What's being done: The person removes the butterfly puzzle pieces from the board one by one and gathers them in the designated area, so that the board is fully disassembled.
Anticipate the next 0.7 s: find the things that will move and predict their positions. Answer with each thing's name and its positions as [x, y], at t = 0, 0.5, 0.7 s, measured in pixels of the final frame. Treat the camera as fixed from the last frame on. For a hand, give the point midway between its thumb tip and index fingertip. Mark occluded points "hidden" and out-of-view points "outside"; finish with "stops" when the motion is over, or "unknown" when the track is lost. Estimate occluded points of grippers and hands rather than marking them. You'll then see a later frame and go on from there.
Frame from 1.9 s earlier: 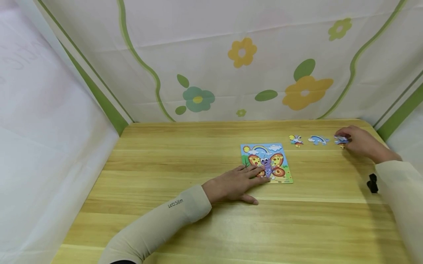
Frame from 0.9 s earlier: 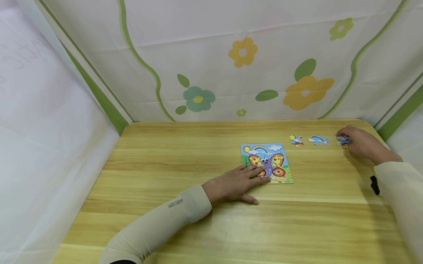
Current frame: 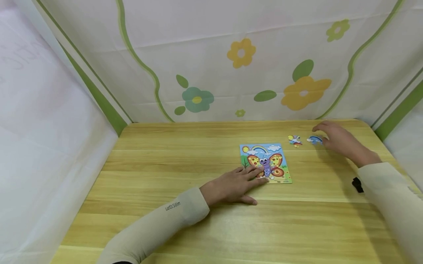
right hand: [321, 136] [296, 140] [288, 142]

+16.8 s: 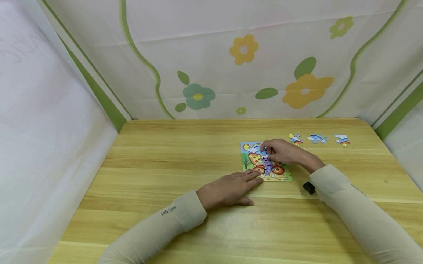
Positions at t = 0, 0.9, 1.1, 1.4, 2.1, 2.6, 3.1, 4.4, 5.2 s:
purple butterfly face puzzle piece: [266, 158] [279, 157] [289, 155] [302, 153] [318, 153] [322, 154] [323, 154] [324, 154] hidden
right hand: [265, 155] [280, 152] [289, 151] [303, 149] [321, 150] [324, 150] [325, 151] [324, 148] [287, 154]

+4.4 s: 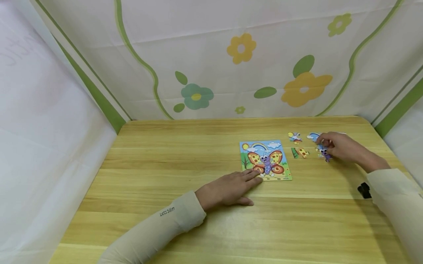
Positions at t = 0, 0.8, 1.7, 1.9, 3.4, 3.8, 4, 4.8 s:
right hand: [324, 146] [286, 153] [274, 159] [274, 160] [274, 158] [275, 161] stops

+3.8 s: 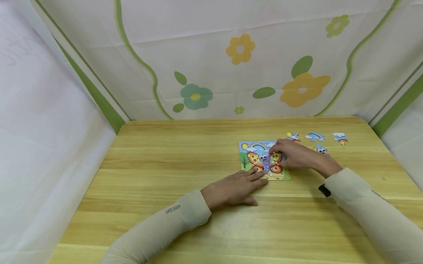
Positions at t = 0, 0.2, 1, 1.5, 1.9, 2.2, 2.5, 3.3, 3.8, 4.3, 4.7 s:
spotted butterfly wing puzzle piece: [276, 158] [276, 158] [278, 157] [291, 153] [316, 150] [332, 149] [342, 150] [344, 152] [344, 151] [344, 151] [341, 153]
right hand: [274, 160] [274, 160] [276, 162] [291, 155] [316, 152] [331, 152] [342, 153] [344, 154] [344, 153] [344, 153] [335, 150]

